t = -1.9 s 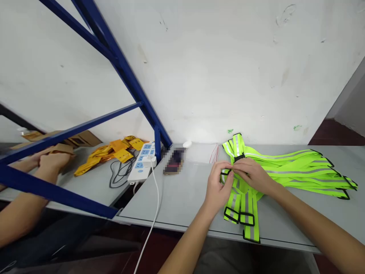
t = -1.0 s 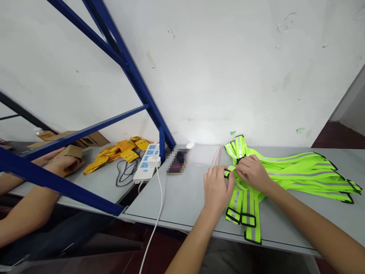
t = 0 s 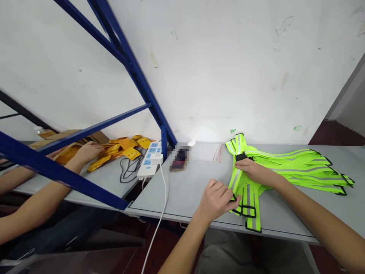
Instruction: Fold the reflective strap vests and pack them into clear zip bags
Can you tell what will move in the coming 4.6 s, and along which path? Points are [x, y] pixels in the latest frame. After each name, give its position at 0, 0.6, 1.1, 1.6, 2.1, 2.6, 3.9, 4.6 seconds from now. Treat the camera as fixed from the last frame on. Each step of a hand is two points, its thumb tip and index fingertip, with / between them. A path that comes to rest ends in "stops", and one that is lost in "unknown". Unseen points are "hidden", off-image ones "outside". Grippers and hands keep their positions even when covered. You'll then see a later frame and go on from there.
neon yellow reflective strap vest: [257, 166] [258, 166] [256, 161] [253, 159] [253, 160] [253, 158] [255, 165] [253, 167]
left hand: [237, 194]/[229, 200] [239, 173]/[234, 169] [242, 148]/[235, 145] [236, 152]/[231, 150] [239, 149]/[232, 144] [239, 160]/[241, 154] [234, 167]/[247, 161] [240, 175]/[247, 162]
right hand: [245, 169]/[233, 168] [244, 187]/[237, 178] [241, 172]/[248, 175] [242, 176]/[241, 169] [242, 177]/[240, 170] [243, 172]/[239, 165] [269, 175]/[256, 158] [228, 148]/[232, 141]

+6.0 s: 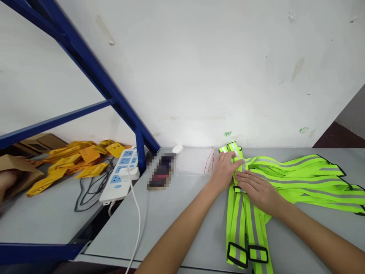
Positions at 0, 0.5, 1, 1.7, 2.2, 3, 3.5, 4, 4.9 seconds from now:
neon yellow reflective strap vest: [254, 171] [255, 171] [257, 171] [261, 176] [308, 184] [305, 167] [281, 176] [290, 175] [291, 171]
left hand: [234, 171]/[243, 162] [233, 172]/[243, 163] [239, 174]/[251, 166] [240, 177]/[252, 174] [287, 195]/[291, 164] [287, 194]/[294, 179] [258, 170]/[251, 158] [276, 208]/[278, 184] [316, 151]/[308, 152]
right hand: [245, 188]/[234, 186] [244, 190]/[238, 188] [258, 176]/[256, 189] [271, 188]/[252, 172] [315, 191]/[309, 175] [348, 142]/[343, 142] [322, 157]/[320, 157] [323, 157]/[320, 158] [331, 156]/[328, 147]

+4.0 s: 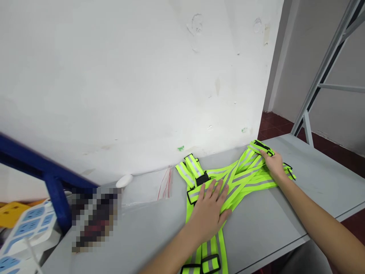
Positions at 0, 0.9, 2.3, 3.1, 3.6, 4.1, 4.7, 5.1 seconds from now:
neon yellow reflective strap vest: [241, 174] [239, 170] [244, 170] [236, 164] [239, 169] [239, 167] [241, 172] [234, 179]
left hand: [231, 210]/[231, 186] [250, 148]/[250, 148] [259, 167]/[258, 165] [260, 169]/[255, 151] [250, 157]/[251, 153] unknown
right hand: [261, 150]/[261, 150] [261, 149]/[259, 142] [256, 150]/[254, 145] [257, 148]/[256, 148] [256, 149]/[257, 148] [260, 148]/[258, 144] [255, 159]/[248, 150] [249, 167]/[240, 163]

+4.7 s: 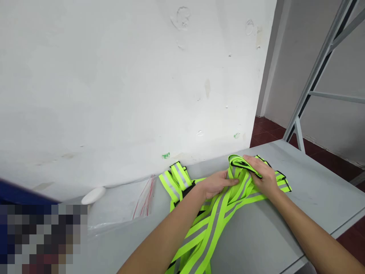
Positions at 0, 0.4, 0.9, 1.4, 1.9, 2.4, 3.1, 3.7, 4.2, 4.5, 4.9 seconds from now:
neon yellow reflective strap vest: [234, 185] [226, 193] [224, 192] [227, 187] [230, 186] [225, 184] [213, 189] [199, 206] [191, 214] [188, 220] [209, 203]
left hand: [243, 181]/[246, 179] [232, 170]/[235, 169] [226, 166]/[229, 169] [225, 166]/[229, 166] [239, 181]/[239, 174] [235, 190]/[238, 180] [204, 220]/[215, 194] [192, 234]/[207, 192] [179, 204]/[206, 196] [186, 233]/[208, 188] [217, 218]/[225, 204]
right hand: [249, 169]/[242, 159] [243, 179]/[232, 174] [235, 185]/[229, 166] [235, 172]/[237, 165] [240, 168]/[242, 163] [240, 161]/[245, 156] [232, 160]/[238, 159] [224, 186]/[214, 189] [214, 211]/[201, 222] [214, 218]/[197, 228] [228, 175]/[234, 175]

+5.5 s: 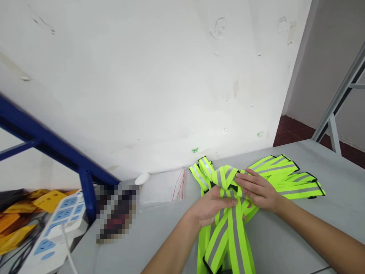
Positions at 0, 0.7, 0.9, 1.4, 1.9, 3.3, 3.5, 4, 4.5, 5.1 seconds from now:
neon yellow reflective strap vest: [228, 199] [224, 198] [226, 199] [229, 199] [225, 197] [229, 199] [230, 195] [226, 195] [224, 190] [229, 190]
left hand: [241, 202]/[241, 191] [232, 189]/[233, 185] [234, 195]/[236, 190] [236, 192]/[237, 189] [232, 194]/[235, 192] [241, 197]/[242, 192] [240, 200]/[244, 194] [232, 198]/[235, 187] [227, 187]/[228, 182] [236, 200]/[235, 185]
right hand: [243, 191]/[243, 201] [241, 190]/[233, 178] [237, 191]/[233, 171] [242, 174]/[236, 173] [243, 185]/[234, 173] [238, 186]/[233, 173] [240, 183]/[234, 173] [240, 192]/[227, 187] [239, 186]/[226, 180] [234, 189]/[228, 178]

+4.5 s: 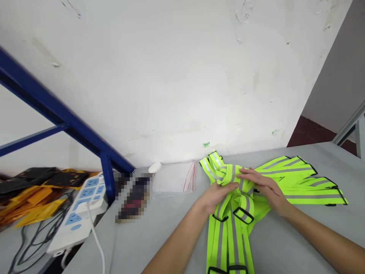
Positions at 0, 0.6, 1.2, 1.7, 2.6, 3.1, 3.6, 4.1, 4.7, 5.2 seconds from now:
neon yellow reflective strap vest: [236, 187] [241, 187] [242, 184] [249, 168] [266, 164] [266, 165] [266, 167] [264, 166] [263, 169] [267, 167]
left hand: [240, 184]/[240, 179] [249, 199]/[248, 183] [251, 195]/[249, 187] [256, 188]/[248, 189] [262, 197]/[247, 205] [248, 193]/[246, 190] [244, 194]/[241, 186] [251, 197]/[247, 189] [256, 200]/[242, 209] [258, 204]/[256, 203]
right hand: [253, 185]/[240, 177] [247, 187]/[240, 175] [257, 182]/[247, 173] [258, 171]/[257, 162] [272, 162]/[267, 152] [274, 162]/[267, 153] [274, 164]/[272, 162] [272, 164]/[266, 158] [270, 168]/[263, 159] [273, 162]/[271, 160]

